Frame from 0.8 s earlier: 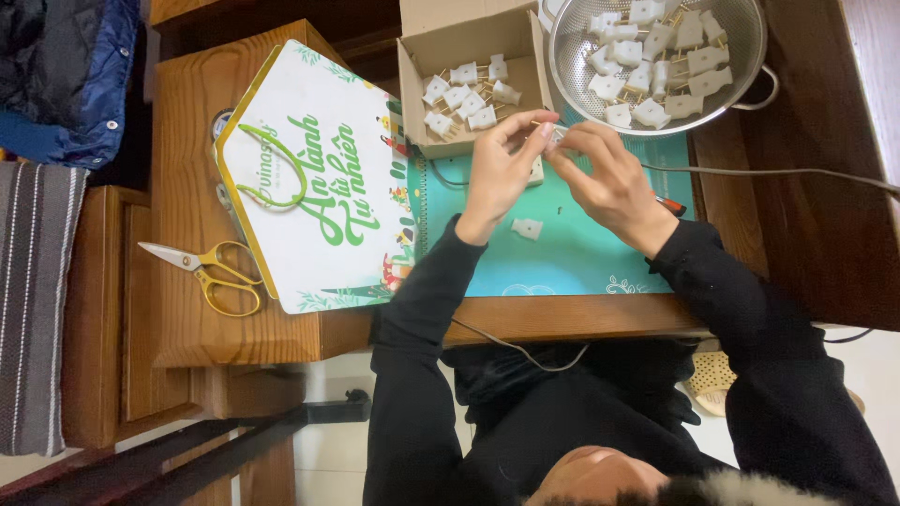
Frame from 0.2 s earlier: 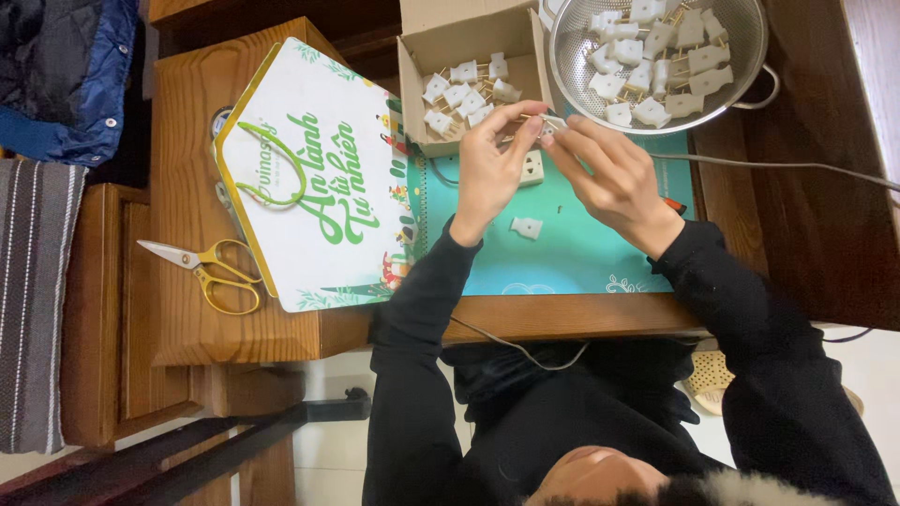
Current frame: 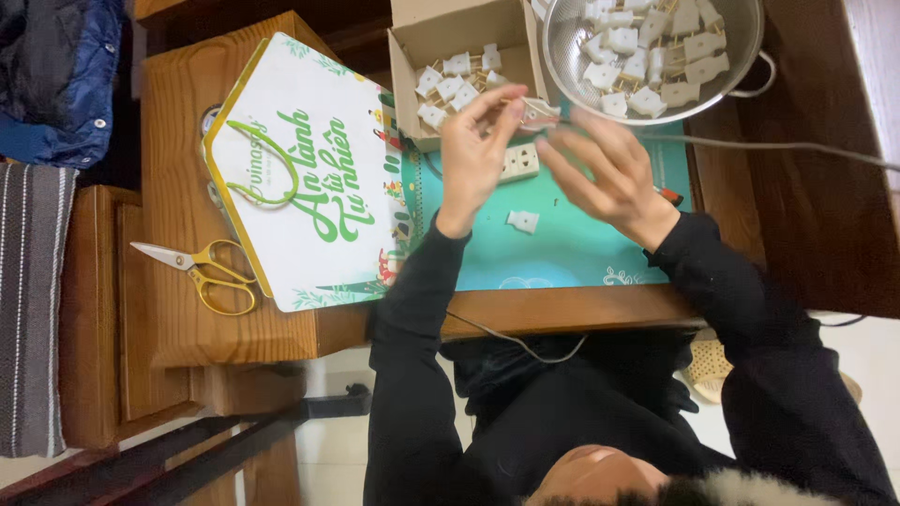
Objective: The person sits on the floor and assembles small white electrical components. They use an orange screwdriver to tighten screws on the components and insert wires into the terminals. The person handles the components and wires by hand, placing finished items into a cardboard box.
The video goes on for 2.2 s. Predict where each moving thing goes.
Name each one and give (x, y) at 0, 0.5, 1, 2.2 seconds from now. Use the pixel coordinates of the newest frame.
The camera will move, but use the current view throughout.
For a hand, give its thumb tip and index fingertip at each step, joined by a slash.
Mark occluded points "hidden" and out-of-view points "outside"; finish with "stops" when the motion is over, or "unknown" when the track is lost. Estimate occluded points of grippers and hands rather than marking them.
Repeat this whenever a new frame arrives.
white plastic plug cover: (523, 221) (515, 225) (525, 236) (535, 125)
right hand: (551, 153)/(540, 144) (544, 228)/(509, 225) (525, 245)/(528, 235) (542, 134)/(540, 116)

